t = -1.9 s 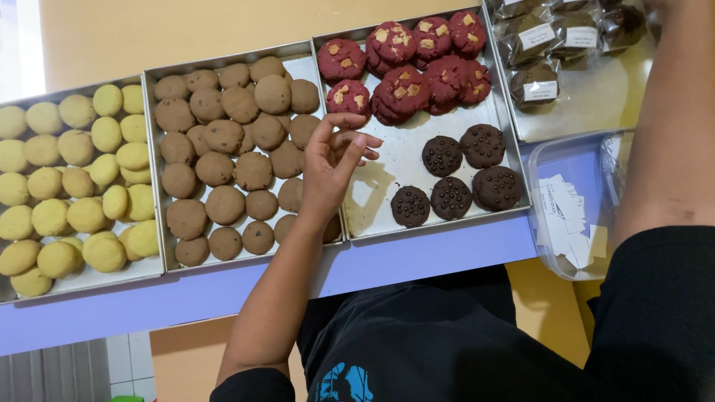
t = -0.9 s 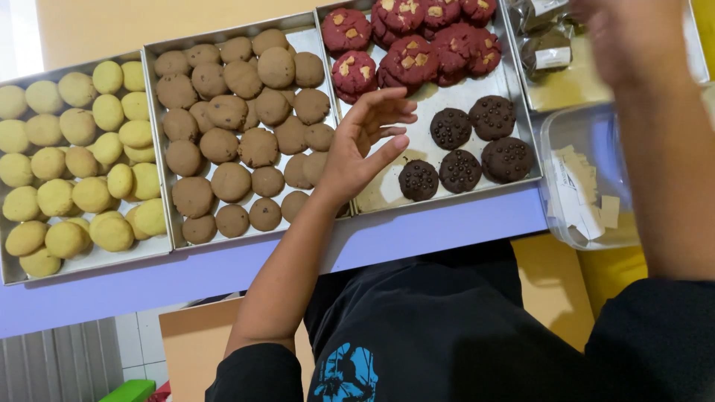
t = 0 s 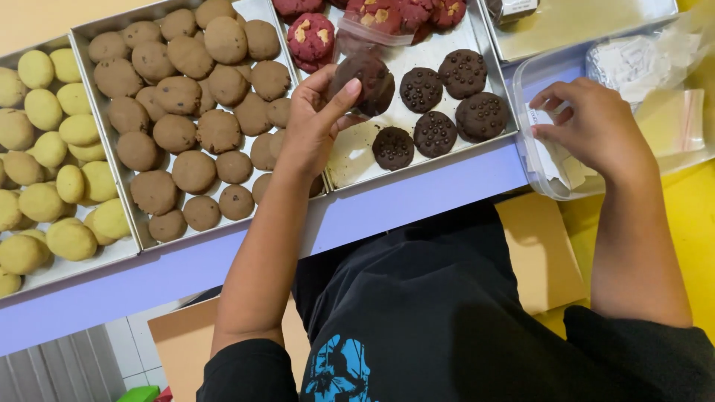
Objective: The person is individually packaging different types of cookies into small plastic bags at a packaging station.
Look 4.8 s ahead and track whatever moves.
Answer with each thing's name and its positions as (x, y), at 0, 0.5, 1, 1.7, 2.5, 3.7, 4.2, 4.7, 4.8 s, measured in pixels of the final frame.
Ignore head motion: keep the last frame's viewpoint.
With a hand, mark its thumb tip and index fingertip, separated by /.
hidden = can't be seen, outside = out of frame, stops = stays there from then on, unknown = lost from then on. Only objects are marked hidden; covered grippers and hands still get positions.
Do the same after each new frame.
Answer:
bagged dark chocolate cookie: (363, 80) (361, 86) (359, 86) (354, 88) (352, 77) (354, 74) (360, 75) (350, 66) (347, 64)
white paper label: hidden (553, 103) (557, 114) (393, 45) (362, 71) (353, 81) (352, 91) (342, 89) (339, 87)
left hand: (358, 86)/(360, 75) (354, 84)/(350, 79) (352, 84)/(350, 77) (344, 76)/(352, 67) (351, 95)/(346, 47) (359, 106)/(339, 37) (365, 112)/(339, 34) (348, 85)/(331, 33) (343, 82)/(326, 30)
right hand: (536, 132)/(538, 111) (562, 93)/(565, 86) (564, 108)/(564, 90) (393, 34)/(406, 13) (384, 24)/(381, 18) (395, 51)/(377, 74) (389, 63)/(375, 86) (399, 56)/(395, 50) (410, 19)/(410, 25)

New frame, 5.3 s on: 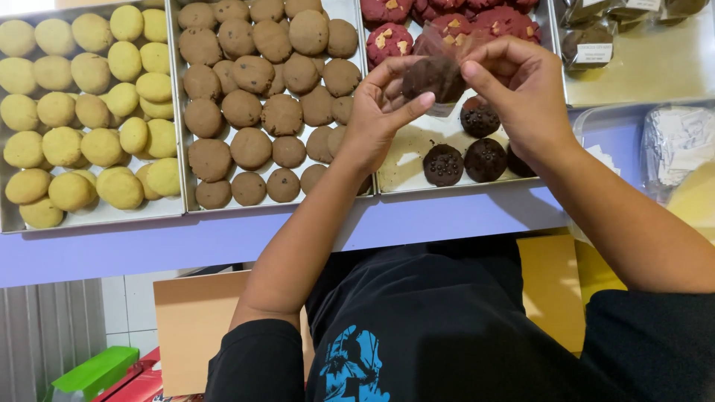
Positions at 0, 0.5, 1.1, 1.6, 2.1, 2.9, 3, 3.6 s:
bagged dark chocolate cookie: (433, 79) (435, 88) (435, 75) (442, 74) (438, 72) (455, 86) (455, 86) (481, 77)
left hand: (430, 96)/(422, 67) (414, 78)/(418, 75) (413, 76)/(417, 75) (416, 81)/(415, 84) (411, 90)/(404, 103) (443, 104)/(430, 94) (443, 103)/(427, 96) (440, 98)/(423, 97)
right hand: (460, 69)/(467, 68) (452, 78)/(471, 61) (468, 64)/(469, 69) (462, 69)/(463, 72) (457, 79)/(463, 97) (475, 69)/(493, 74) (471, 73)/(487, 52) (455, 102)/(463, 82)

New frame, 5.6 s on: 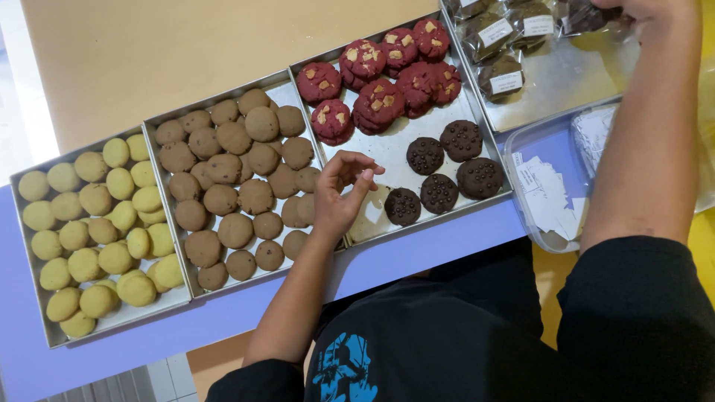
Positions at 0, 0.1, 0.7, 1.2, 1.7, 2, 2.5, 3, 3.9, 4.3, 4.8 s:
bagged dark chocolate cookie: (581, 16) (569, 33) stops
bagged dark chocolate cookie: hidden hidden (400, 220) (388, 223) (395, 222) (394, 223) (397, 228) (382, 212) (379, 199) (386, 200) (392, 198)
white paper label: hidden hidden hidden (529, 179) (476, 145) (464, 153) (421, 182) (404, 198) (384, 197) (387, 201) (387, 203)
left hand: (371, 171)/(371, 167) (374, 178)/(373, 169) (397, 221)/(397, 199) (383, 220)/(380, 205) (391, 219)/(385, 209) (390, 219)/(383, 208) (396, 223)/(397, 205) (376, 202)/(369, 178) (362, 202)/(367, 175) (370, 201)/(377, 175) (376, 203)/(380, 177)

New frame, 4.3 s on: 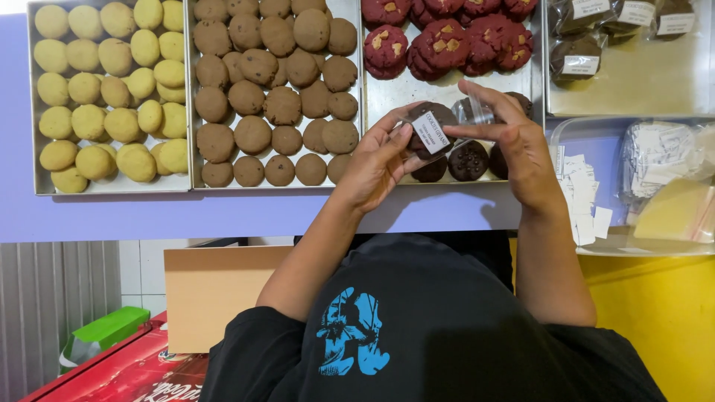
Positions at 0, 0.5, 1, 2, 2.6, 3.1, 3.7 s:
bagged dark chocolate cookie: (430, 130) (436, 131) (437, 129) (427, 122) (436, 109) (427, 113) (435, 121)
left hand: (411, 129)/(424, 107) (415, 134)/(427, 110) (422, 136)/(427, 107) (413, 115)/(413, 113) (420, 117)/(409, 130) (407, 128)/(395, 136) (424, 138)/(429, 121)
right hand: (512, 127)/(452, 129) (498, 123)/(450, 138) (475, 130)/(441, 134) (449, 105)/(440, 107) (470, 102)/(462, 120) (456, 124)/(461, 147) (470, 118)/(477, 145)

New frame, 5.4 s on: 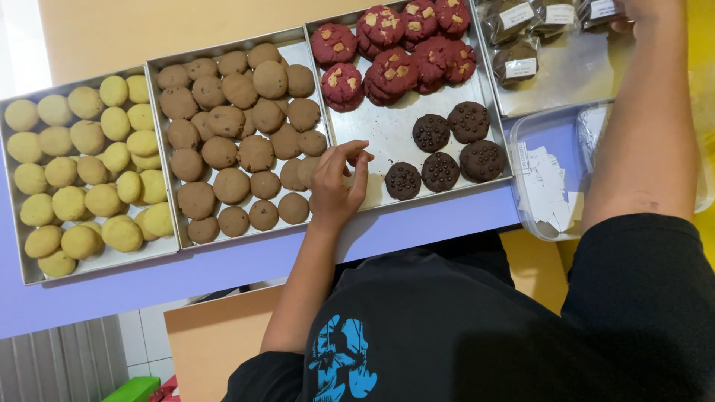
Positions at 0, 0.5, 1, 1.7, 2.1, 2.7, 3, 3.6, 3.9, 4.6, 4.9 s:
clear zip bag: hidden hidden (639, 181) (639, 189) (634, 164) (404, 195) (385, 206) (351, 219) (360, 203) (388, 183) (394, 183)
clear zip bag: hidden hidden hidden hidden hidden hidden hidden (619, 79) (639, 187) hidden hidden
left hand: (362, 157)/(368, 147) (362, 161)/(368, 157) (362, 160)/(369, 156) (359, 163)/(366, 160) (363, 165)/(364, 155) (371, 153)/(412, 137) (385, 182)/(392, 153) (340, 174)/(365, 162) (359, 166)/(358, 143) (397, 169)/(379, 153) (388, 159)/(385, 158)

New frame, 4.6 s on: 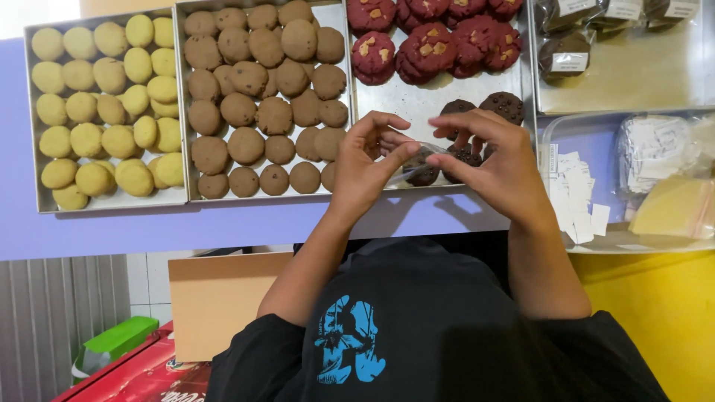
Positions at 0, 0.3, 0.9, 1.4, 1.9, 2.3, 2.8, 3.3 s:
clear zip bag: (411, 160) (417, 161) (406, 141) (365, 131) (363, 134) (388, 151) (389, 144) (398, 150)
dark chocolate chip cookie: (420, 168) (420, 168) (420, 168) (418, 166) (434, 127) (431, 104) (429, 124) (423, 137)
left hand: (423, 147)/(407, 127) (415, 134)/(412, 133) (387, 130)/(386, 118) (360, 128)/(349, 111) (358, 135)/(345, 123) (382, 150)/(373, 127) (366, 127)/(358, 117) (378, 136)/(385, 129)
right hand: (426, 160)/(431, 125) (434, 131)/(433, 123) (446, 103)/(433, 107) (423, 174)/(430, 147) (428, 134)/(440, 98) (432, 99)/(460, 63) (438, 112)/(462, 89) (427, 115)/(433, 105)

